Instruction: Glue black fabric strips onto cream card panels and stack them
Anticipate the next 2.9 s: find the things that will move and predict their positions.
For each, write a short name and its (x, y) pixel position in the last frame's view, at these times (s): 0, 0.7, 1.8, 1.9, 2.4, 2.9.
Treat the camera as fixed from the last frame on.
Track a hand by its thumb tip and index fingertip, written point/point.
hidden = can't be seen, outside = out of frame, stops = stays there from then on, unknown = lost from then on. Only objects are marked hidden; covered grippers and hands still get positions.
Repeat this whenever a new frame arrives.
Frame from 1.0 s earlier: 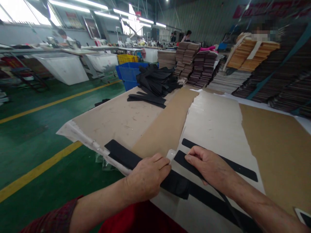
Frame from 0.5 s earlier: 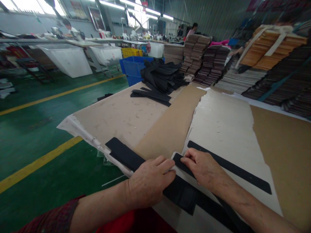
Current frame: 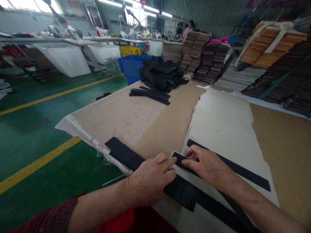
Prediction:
bundle of black fabric strips: (148, 173) (136, 160) (142, 164) (142, 163) (144, 160) (141, 160)
black fabric strip: (209, 183) (215, 184) (208, 175) (208, 175) (212, 178) (213, 180)
left hand: (164, 184)/(172, 175) (153, 178)/(173, 170) (155, 172)/(173, 170) (154, 172)/(172, 169) (162, 172)/(181, 164) (162, 169)/(178, 162)
right hand: (185, 161)/(186, 159) (268, 216)/(268, 211) (262, 201)/(269, 206) (261, 202)/(267, 208) (277, 230)/(242, 190) outside/(247, 196)

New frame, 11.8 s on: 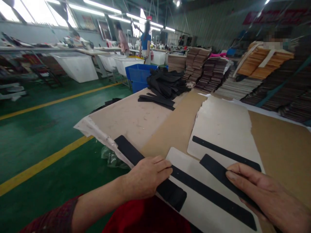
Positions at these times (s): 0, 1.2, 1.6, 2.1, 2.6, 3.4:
bundle of black fabric strips: (148, 172) (151, 168) (151, 167) (143, 159) (142, 155) (142, 154)
black fabric strip: (233, 184) (202, 171) (202, 171) (210, 175) (202, 171) (199, 170)
cream card panel with black back: (207, 197) (199, 195) stops
left hand: (163, 181)/(173, 173) (163, 179)/(169, 171) (162, 178)/(171, 170) (154, 172)/(172, 166) (153, 169)/(172, 166) (151, 170)/(170, 165)
right hand: (225, 172)/(226, 184) (184, 156)/(186, 163) (187, 158)/(188, 160) (248, 194)/(246, 192) (245, 187)/(248, 189) (243, 188)/(246, 188)

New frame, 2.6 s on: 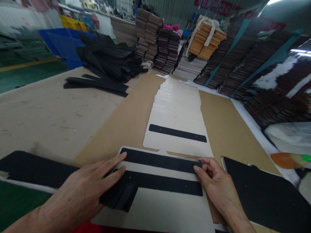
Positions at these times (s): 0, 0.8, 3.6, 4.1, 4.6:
bundle of black fabric strips: (66, 178) (67, 177) (93, 160) (38, 230) outside
black fabric strip: (161, 162) (159, 161) (257, 183) stops
cream card panel with black back: (177, 135) (177, 135) (181, 138) (166, 173) outside
left hand: (93, 188)/(125, 171) (92, 189)/(124, 170) (136, 151)/(143, 144) (98, 216)/(121, 189) outside
right hand: (196, 165)/(198, 164) (195, 164)/(197, 163) (217, 161)/(214, 151) (193, 211)/(197, 190) unknown

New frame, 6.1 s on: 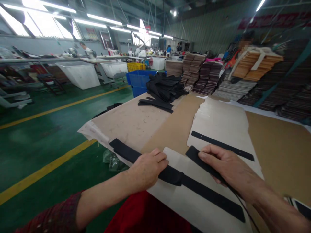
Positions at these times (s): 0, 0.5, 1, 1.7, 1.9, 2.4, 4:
bundle of black fabric strips: (143, 162) (144, 164) (144, 164) (140, 158) (138, 158) (138, 154) (140, 155)
black fabric strip: (216, 173) (197, 171) (195, 169) (201, 169) (200, 171) (197, 167) (197, 167)
left hand: (158, 170)/(167, 166) (159, 174)/(166, 165) (159, 174)/(165, 165) (157, 169)/(166, 164) (156, 168)/(167, 162) (156, 165)/(167, 161) (161, 163)/(173, 156)
right hand: (197, 153)/(199, 162) (173, 151)/(174, 156) (172, 152)/(174, 157) (225, 177)/(220, 170) (232, 183)/(231, 180) (235, 179)/(236, 178) (247, 204)/(223, 178)

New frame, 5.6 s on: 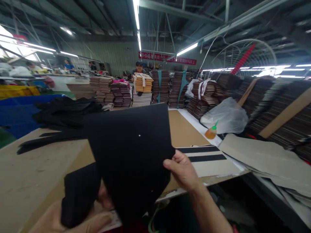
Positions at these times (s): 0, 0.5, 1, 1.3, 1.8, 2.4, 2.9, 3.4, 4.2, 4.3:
bundle of black fabric strips: hidden hidden hidden (80, 180) outside outside outside outside outside outside
cream card panel with black back: (132, 155) (209, 159) (191, 163) stops
cream card panel with black back: (139, 144) (139, 144) (139, 144) (139, 146) (130, 180) (119, 196) stops
black fabric strip: hidden hidden hidden hidden hidden hidden hidden hidden (112, 215) (111, 224)
right hand: (165, 162)/(161, 151) (208, 146)/(206, 146) (193, 146)/(189, 143) (155, 152)/(158, 150) (162, 202)/(159, 182) (118, 205)/(120, 192) (109, 221)/(118, 189) (123, 197)/(131, 179) (111, 219)/(109, 220) (125, 199)/(122, 204)

